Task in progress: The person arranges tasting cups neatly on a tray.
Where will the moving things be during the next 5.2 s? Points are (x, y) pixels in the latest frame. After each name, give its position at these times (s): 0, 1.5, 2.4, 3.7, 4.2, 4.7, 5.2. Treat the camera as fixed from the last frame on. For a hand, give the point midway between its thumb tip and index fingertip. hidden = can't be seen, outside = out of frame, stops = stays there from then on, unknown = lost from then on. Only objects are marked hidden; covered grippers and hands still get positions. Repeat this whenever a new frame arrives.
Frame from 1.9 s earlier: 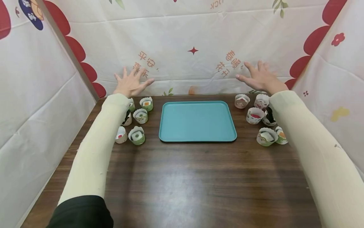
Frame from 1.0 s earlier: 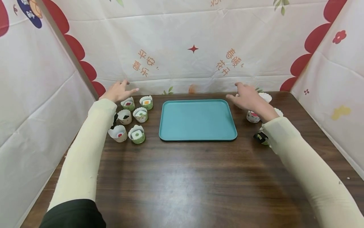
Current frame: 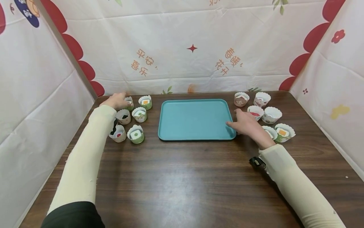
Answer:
green paper cup with dark red-centered food: (128, 104) (127, 101) (131, 90) (164, 94) (171, 99) (170, 102) (170, 103)
left hand: (136, 100) (136, 97) (139, 88) (172, 92) (178, 96) (178, 100) (178, 101)

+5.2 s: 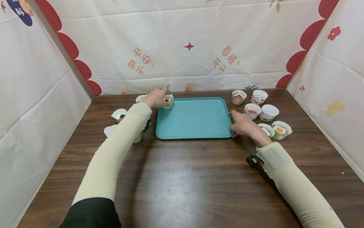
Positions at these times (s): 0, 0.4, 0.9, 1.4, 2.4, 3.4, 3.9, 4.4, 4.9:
green paper cup with orange-centered food: (142, 100) (142, 100) (142, 100) (142, 100) (142, 100) (143, 101) (144, 100) (146, 95) (153, 89)
left hand: (176, 100) (176, 99) (175, 100) (174, 94) (154, 93) (151, 99) (152, 96) (153, 91) (162, 85)

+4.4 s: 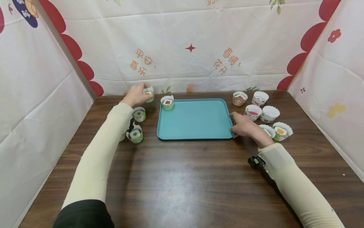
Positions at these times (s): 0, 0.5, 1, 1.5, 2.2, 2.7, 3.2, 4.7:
green paper cup with orange-centered food: (148, 95) (156, 89) (167, 88) (176, 89) (182, 96) (181, 101) stops
left hand: (155, 92) (164, 86) (175, 85) (184, 86) (189, 94) (188, 99) (189, 100) (170, 90)

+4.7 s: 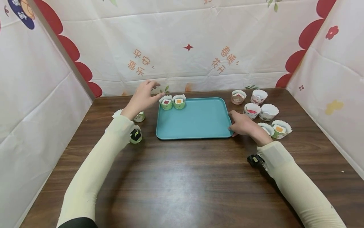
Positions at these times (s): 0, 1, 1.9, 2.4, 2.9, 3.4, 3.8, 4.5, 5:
white paper cup with black and white food: (118, 115) (118, 115) (118, 115) (122, 117) (122, 117) (121, 114) (120, 111) (124, 106) (131, 106)
left hand: (168, 90) (132, 101) (129, 111) (130, 115) (130, 115) (129, 112) (129, 107) (132, 102) (139, 103)

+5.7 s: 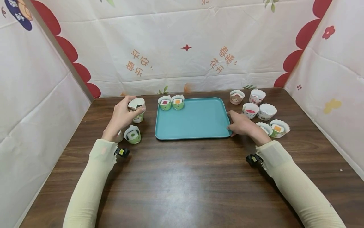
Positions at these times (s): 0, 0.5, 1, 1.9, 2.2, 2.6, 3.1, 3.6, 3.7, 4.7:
white paper cup with black and white food: (137, 105) (143, 105) (155, 104) (182, 96) (189, 94) (192, 95) (195, 98) (193, 100) stops
left hand: (146, 103) (152, 102) (164, 102) (191, 93) (198, 91) (201, 92) (203, 96) (201, 98) (200, 98) (199, 101)

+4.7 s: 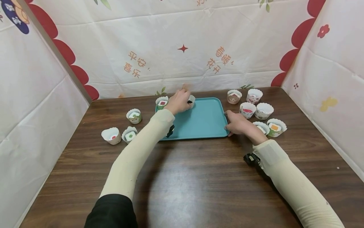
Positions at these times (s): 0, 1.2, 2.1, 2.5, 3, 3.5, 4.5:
left hand: (197, 101) (185, 99) (163, 103) (154, 105) (148, 107) (144, 110) (142, 113)

